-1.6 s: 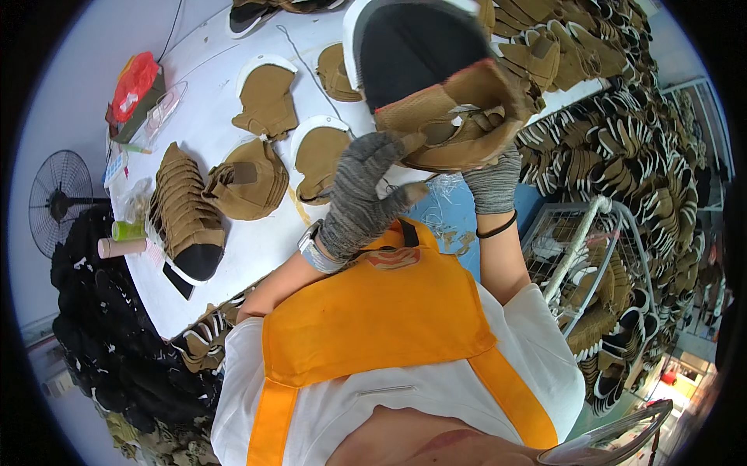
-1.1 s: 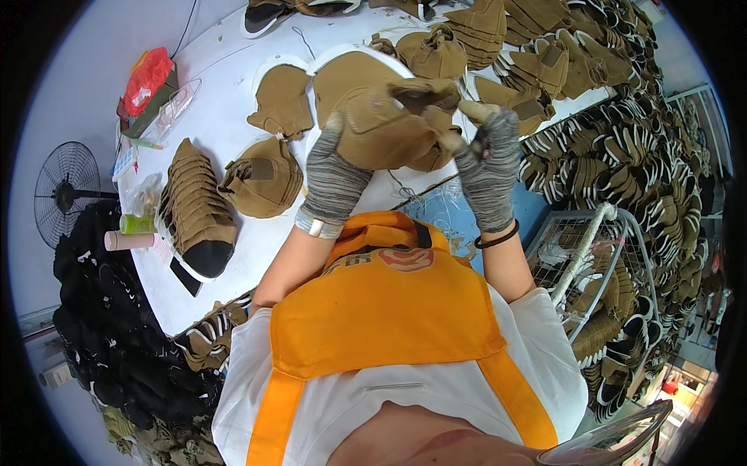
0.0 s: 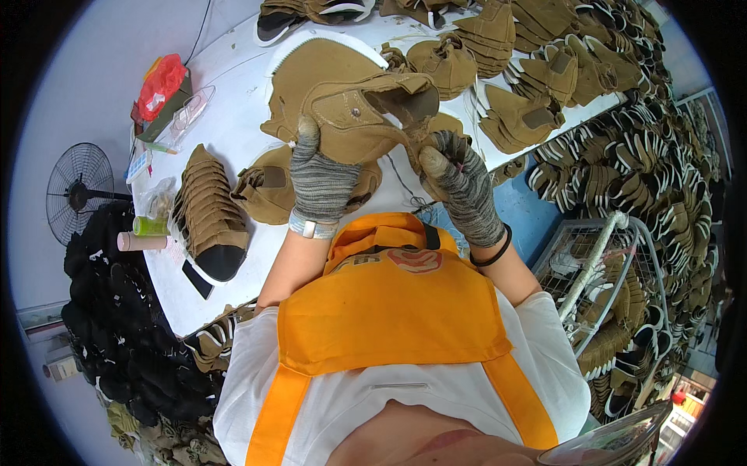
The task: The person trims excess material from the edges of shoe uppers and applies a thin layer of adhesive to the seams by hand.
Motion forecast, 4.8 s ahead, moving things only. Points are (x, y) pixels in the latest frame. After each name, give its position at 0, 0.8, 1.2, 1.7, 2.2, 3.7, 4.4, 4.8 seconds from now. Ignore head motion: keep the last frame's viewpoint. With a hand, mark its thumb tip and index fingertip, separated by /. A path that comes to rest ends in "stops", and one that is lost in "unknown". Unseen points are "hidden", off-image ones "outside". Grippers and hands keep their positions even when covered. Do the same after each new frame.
brown shoe upper with white edge: (350, 103) (319, 118) (317, 139) (319, 154) (310, 176) (307, 148) (254, 171) (271, 180)
small thread snips: hidden (409, 203) (392, 188) (365, 167) (368, 216) hidden hidden hidden
left hand: (303, 122)/(340, 95) (285, 143)/(296, 111) (276, 155)/(289, 122) (282, 169)/(298, 137) (261, 186)/(298, 134) (266, 167)/(279, 133) (217, 192)/(226, 184) (238, 192)/(249, 188)
right hand: (427, 153)/(416, 156) (406, 191)/(399, 179) (422, 192)/(419, 176) (368, 160)/(331, 131) (362, 206)/(319, 182) (388, 114)/(382, 104) (288, 141)/(290, 146) (292, 151)/(302, 157)

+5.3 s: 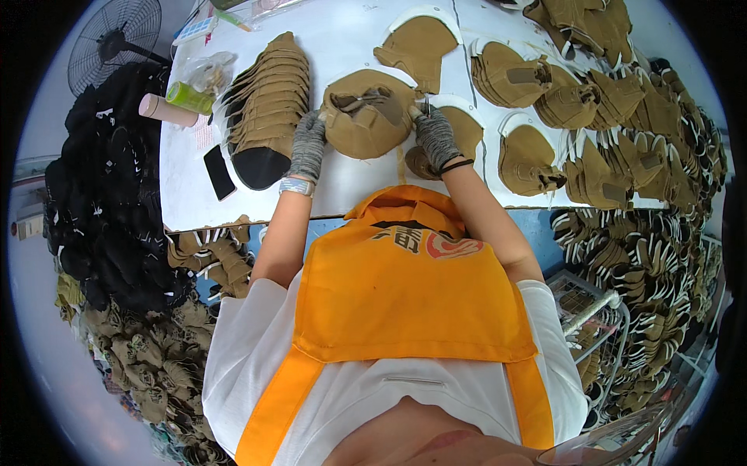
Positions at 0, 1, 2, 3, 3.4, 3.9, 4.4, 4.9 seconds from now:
brown shoe upper with white edge: (369, 111) (391, 103) (367, 103) hidden hidden hidden hidden hidden
brown shoe upper with white edge: (460, 135) (442, 140) (450, 93) (357, 87) (370, 94) (366, 93) (367, 98) (358, 98)
brown shoe upper with white edge: (417, 49) (417, 49) (417, 49) (417, 49) (417, 49) (419, 47) (424, 40) (452, 58)
small thread snips: (425, 107) hidden (536, 121) (385, 78) hidden hidden hidden hidden
left hand: (323, 113)/(327, 111) (386, 108)/(380, 71) (436, 144)/(433, 120) (358, 94)/(334, 56) (393, 116)/(367, 77) (375, 120)/(321, 79) (365, 117)/(308, 80) (354, 113)/(300, 81)
right hand: (411, 111)/(413, 110) (459, 168)/(461, 153) (522, 124)/(517, 109) (374, 73)/(374, 58) (387, 96)/(385, 82) (433, 96)/(438, 83) (437, 84)/(434, 73) (466, 81)/(465, 73)

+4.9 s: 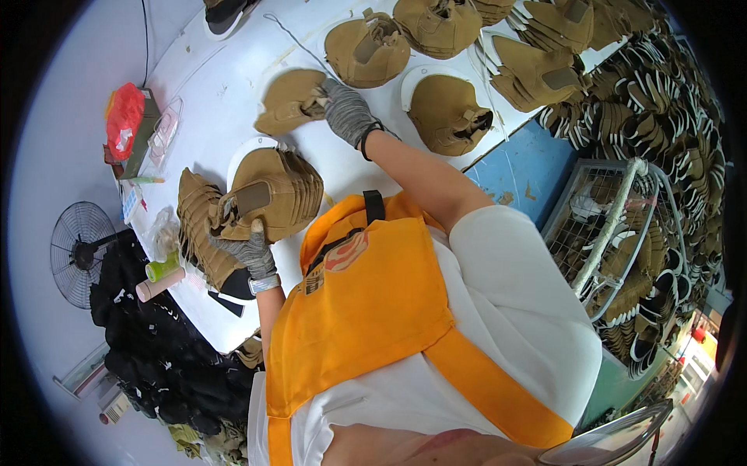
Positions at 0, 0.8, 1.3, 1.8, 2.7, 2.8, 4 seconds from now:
brown shoe upper with white edge: (291, 100) (340, 124) stops
brown shoe upper with white edge: (447, 112) (446, 114) (447, 118) (417, 93) (332, 126) (331, 127) (466, 166)
left hand: (257, 221)/(208, 225) (387, 203)/(383, 182) (423, 114)/(410, 99) (348, 104)/(403, 95) (305, 158)/(327, 131) (305, 160)/(325, 134) (419, 165)/(433, 171)
right hand: (326, 100)/(320, 94) (478, 112)/(484, 102) (477, 84)/(480, 82) (504, 117)/(499, 103) (474, 183)/(466, 160) (472, 183)/(464, 161) (511, 161)/(509, 154)

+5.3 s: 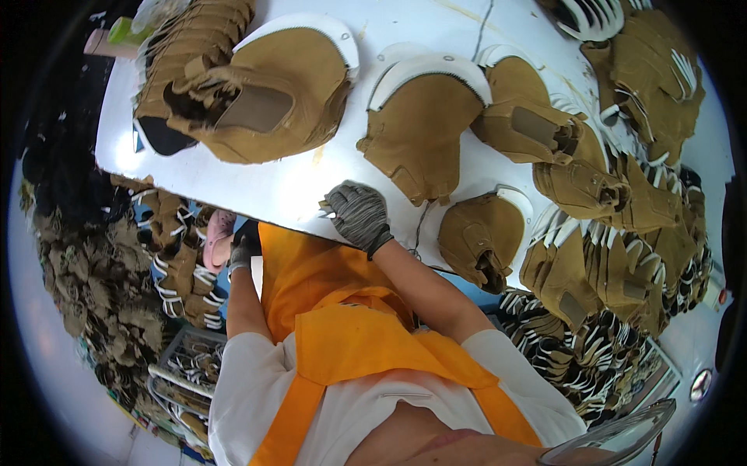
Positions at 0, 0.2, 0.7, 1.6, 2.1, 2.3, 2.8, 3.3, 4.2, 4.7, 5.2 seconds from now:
small thread snips: (327, 210) (330, 210) (339, 210) (339, 218) (337, 213) (336, 213) (340, 214) stops
left hand: (244, 232)/(244, 231) (243, 240)/(243, 239) (260, 269)/(259, 270) (264, 269)/(256, 262) (253, 236)/(243, 222) (272, 225)/(266, 209) (277, 222)/(277, 208) (282, 230)/(276, 218) (273, 219)/(268, 212) (272, 219)/(270, 202) (267, 221)/(271, 205)
right hand: (332, 212)/(329, 201) (335, 205)/(332, 199) (338, 207)/(338, 200) (347, 220)/(346, 211) (343, 217)/(342, 207) stops

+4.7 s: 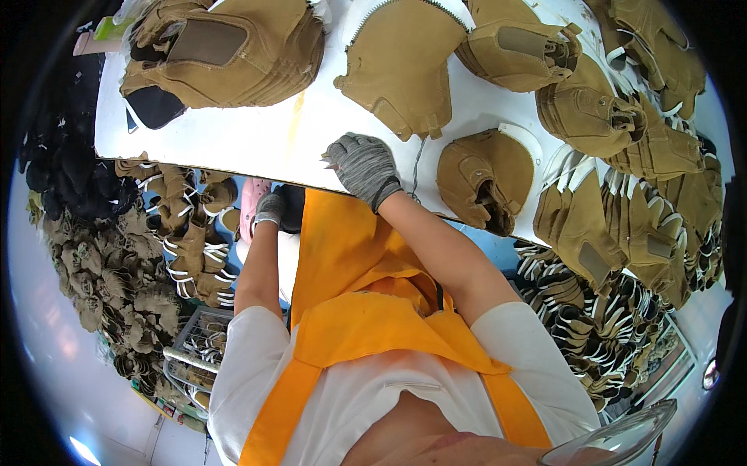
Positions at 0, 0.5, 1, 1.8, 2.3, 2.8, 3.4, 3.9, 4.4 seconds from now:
brown shoe upper with white edge: (400, 65) (400, 65) (400, 65) (400, 65) (400, 65) (400, 65) (393, 41) (410, 62) outside
brown shoe upper with white edge: hidden hidden hidden hidden hidden hidden hidden (322, 108) (371, 219)
small thread snips: (329, 161) (331, 159) (329, 161) (329, 158) (324, 160) (420, 146) (468, 90) (576, 101) hidden
left hand: (272, 183)/(269, 167) (267, 186)/(270, 170) (280, 187)/(275, 177) (268, 184)/(269, 165) (232, 218)/(231, 206) (289, 203)/(289, 202) (283, 155)/(298, 147) (347, 109)/(362, 77) (347, 128)/(384, 53)
right hand: (335, 162)/(335, 151) (337, 164)/(336, 151) (335, 164)/(335, 151) (335, 164)/(335, 152) (333, 161)/(333, 154) (393, 154)/(404, 149) (432, 74)/(441, 81) (523, 59)/(522, 73) unknown

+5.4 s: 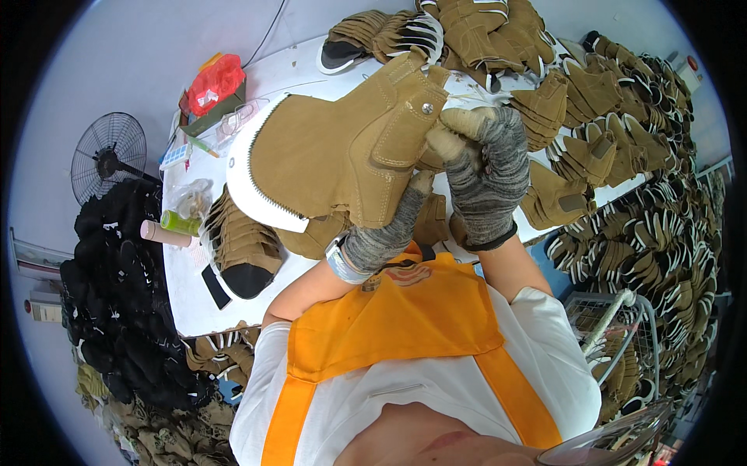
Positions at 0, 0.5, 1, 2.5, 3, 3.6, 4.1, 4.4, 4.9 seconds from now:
brown shoe upper with white edge: (338, 151) (389, 151) (376, 160) (397, 157) (401, 167) (365, 150) (352, 156) (373, 149) (413, 178)
small thread snips: hidden hidden (437, 134) (464, 151) (454, 149) (479, 150) (500, 152) (532, 153) (475, 161)
left hand: (423, 185)/(410, 145) (403, 183)/(401, 156) (407, 180)/(408, 156) (356, 162)/(386, 137) (368, 168)/(391, 151) (406, 209)/(394, 172) (401, 205)/(406, 178) (380, 193)/(375, 166) (383, 179)/(389, 171)
right hand: (425, 140)/(446, 117) (492, 120)/(470, 113) (434, 151)/(433, 138) (454, 134)/(449, 112) (462, 137)/(453, 106) (468, 153)/(471, 131) (475, 151)/(471, 148) (507, 148)/(505, 137) (443, 155)/(452, 147)

